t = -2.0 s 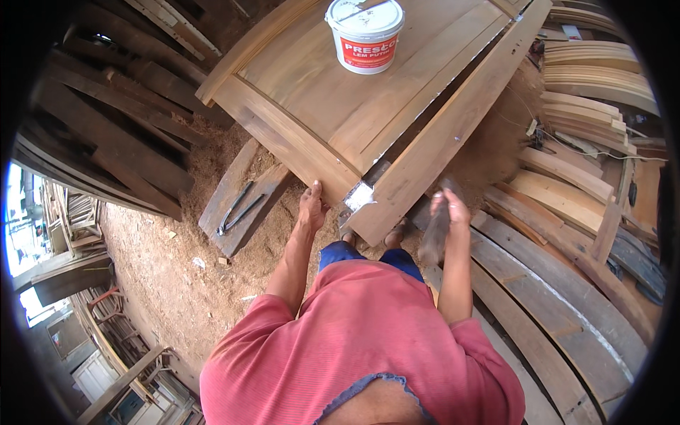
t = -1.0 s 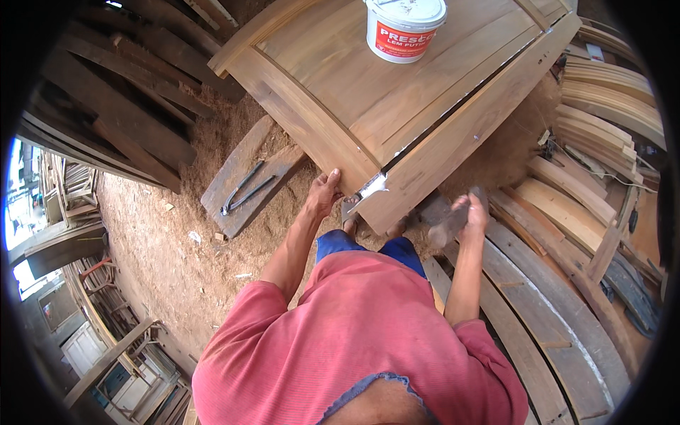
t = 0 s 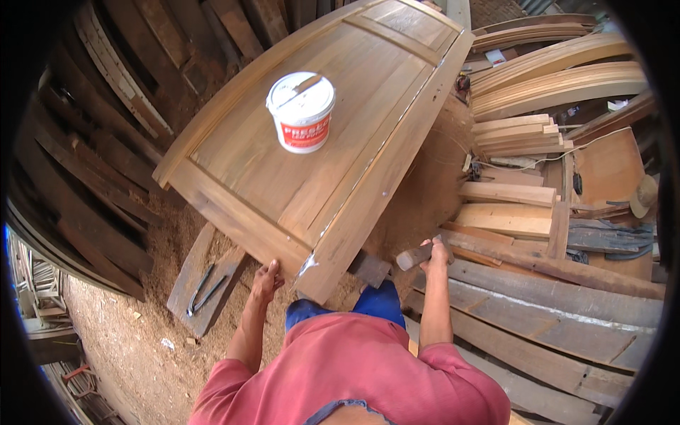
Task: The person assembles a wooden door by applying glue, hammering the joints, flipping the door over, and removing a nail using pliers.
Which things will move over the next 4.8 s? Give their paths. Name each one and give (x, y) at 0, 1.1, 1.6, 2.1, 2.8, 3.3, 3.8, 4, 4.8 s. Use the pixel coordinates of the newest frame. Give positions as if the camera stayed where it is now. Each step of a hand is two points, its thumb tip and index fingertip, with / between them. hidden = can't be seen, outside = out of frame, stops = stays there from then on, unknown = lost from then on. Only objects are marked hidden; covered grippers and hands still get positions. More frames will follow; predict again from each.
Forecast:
hammer with dark wooden handle: (424, 253) (476, 191) (503, 173) (462, 89) (470, 92) (479, 90) (481, 88) (471, 70) (477, 78)
long wooden door stile with lock holes: (402, 152) (414, 110) (414, 110) (414, 110) (429, 108) (433, 103) (428, 108) (429, 96) (429, 96)
left hand: (275, 261)/(279, 265) (430, 198)/(428, 197) (445, 163)/(437, 162) (447, 142)/(438, 147) (430, 87)/(419, 75) (452, 98)/(436, 77) (444, 102)/(432, 81) stops
right hand: (434, 236)/(430, 237) (474, 172)/(469, 175) (504, 161)/(501, 165) (458, 78)/(458, 81) (464, 82)/(463, 85) (478, 83)/(479, 84) (479, 82)/(478, 83) (467, 64)/(466, 66) (472, 73)/(469, 74)

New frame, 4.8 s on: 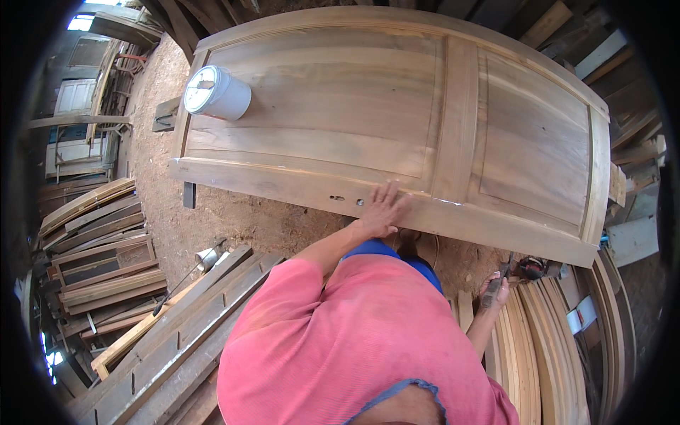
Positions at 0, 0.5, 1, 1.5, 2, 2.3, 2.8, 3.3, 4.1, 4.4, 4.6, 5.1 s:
hammer with dark wooden handle: (496, 285) (455, 260) (452, 243) (443, 257) (401, 245) (389, 243) (379, 236) (365, 234) (321, 229) (332, 229) stops
white glue bucket with red label: (218, 93) (218, 93) (218, 93) (218, 93) (218, 93) (218, 93) (218, 93) (218, 93) (218, 92) (204, 91) (190, 84) (160, 89)
left hand: (393, 228)/(408, 193) (322, 207)/(328, 172) (325, 202)/(332, 171) (320, 205)/(331, 171) (318, 206)/(323, 167) (218, 121)/(210, 116) (200, 78)/(219, 78) (207, 62)/(228, 68) (208, 72)/(215, 66) (187, 76)/(192, 72) (171, 70)/(175, 70) (142, 75)/(143, 76)
right hand: (504, 275)/(501, 271) (461, 248)/(456, 247) (462, 236)/(456, 231) (449, 243)/(443, 239) (410, 231)/(404, 228) (399, 231)/(393, 226) (385, 223)/(380, 219) (375, 219)/(368, 215) (332, 217)/(324, 213) (339, 214)/(333, 211) stops

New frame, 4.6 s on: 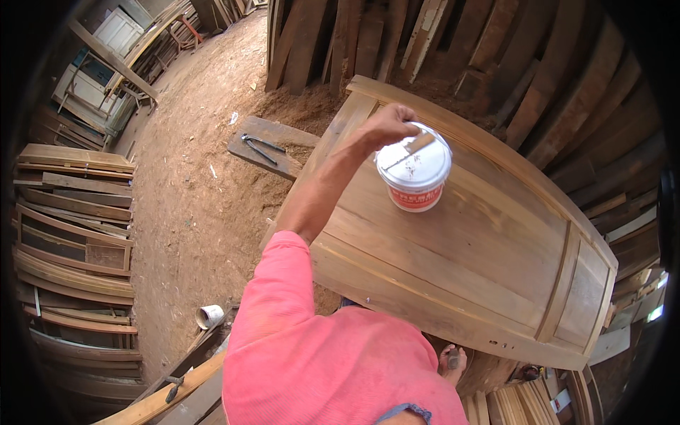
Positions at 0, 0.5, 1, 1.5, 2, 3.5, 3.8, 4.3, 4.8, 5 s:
hammer with dark wooden handle: (453, 359) (451, 359) (451, 354) (452, 354) (442, 357) (448, 417) (448, 420) (468, 414) (477, 420) (493, 419)
white glue bucket with red label: (414, 168) (311, 114) (278, 113) (262, 135) (275, 141) stops
left hand: (420, 132)/(418, 134) (298, 69)/(298, 71) (243, 77)/(248, 81) (238, 89)/(240, 95) (266, 95)/(239, 81) (527, 334)/(538, 338) (536, 337)/(538, 340) (531, 334)/(531, 338) (528, 334)/(532, 335) (530, 348)/(541, 344)
right hand: (463, 347)/(457, 344) (459, 345)/(455, 342) (459, 340)/(454, 340) (461, 340)/(455, 340) (452, 339)/(445, 341) (457, 417)/(456, 410) (454, 423)/(454, 416) (476, 414)/(476, 408) (483, 420)/(485, 416) (498, 418)/(499, 416)

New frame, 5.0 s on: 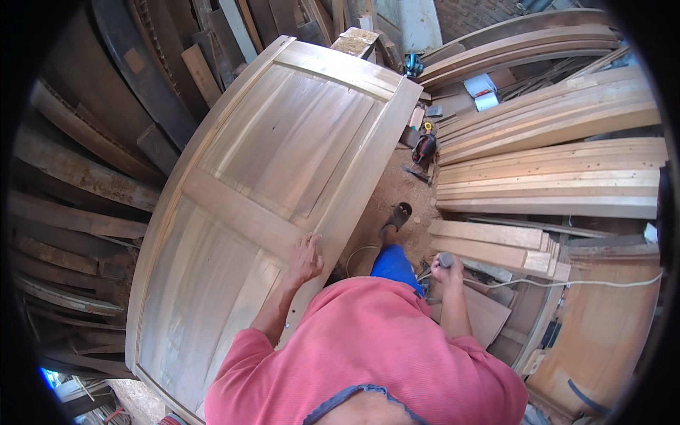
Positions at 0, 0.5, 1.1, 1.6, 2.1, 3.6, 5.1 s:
hammer with dark wooden handle: (445, 262) (400, 177) (465, 172) (433, 85) (358, 53) (359, 50) hidden
left hand: (317, 257)/(317, 236) (355, 197)/(342, 173) (364, 151)/(344, 137) (354, 143)/(332, 136) (353, 81)/(332, 70) (372, 116)/(354, 108) (382, 271)/(383, 275)
right hand: (447, 253)/(444, 251) (395, 161)/(389, 165) (463, 158)/(459, 160) (425, 74)/(423, 80) (376, 67)/(374, 63) (379, 64)/(380, 55) (319, 162)/(313, 151)

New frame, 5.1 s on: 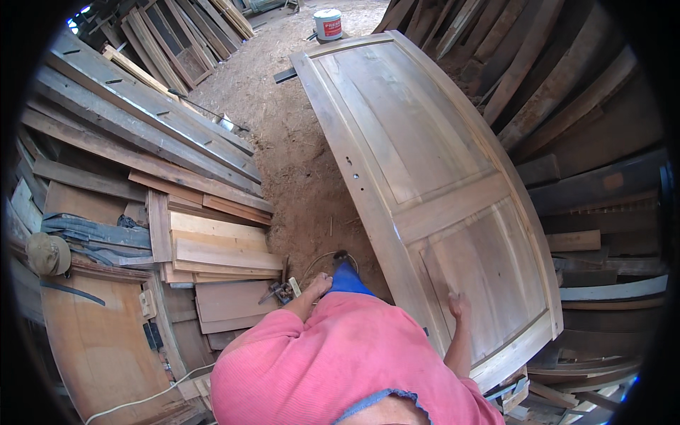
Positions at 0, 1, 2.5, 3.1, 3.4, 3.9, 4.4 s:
left hand: (332, 279)/(328, 278) (311, 207)/(322, 218) (254, 283)/(272, 281) (246, 345)/(252, 344) (231, 400)/(229, 394) outside outside
right hand: (450, 294)/(461, 295) (312, 196)/(320, 208) (264, 272)/(273, 269) (157, 329)/(151, 329) (126, 419)/(115, 419) outside outside

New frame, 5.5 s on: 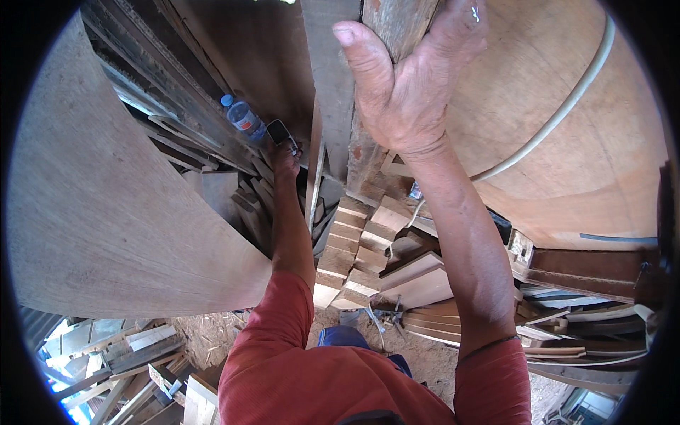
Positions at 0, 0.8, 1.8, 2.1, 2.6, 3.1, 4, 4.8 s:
left hand: (292, 140)/(280, 133) (292, 142)/(285, 135) (366, 285)/(363, 285) (368, 352)/(363, 349) (459, 374)/(462, 370) outside/(427, 423) outside outside
right hand: (334, 30)/outside (326, 31)/outside (434, 275)/(456, 242) (459, 364)/(458, 366) outside outside (317, 410)/(316, 406) (293, 418)/(301, 406)

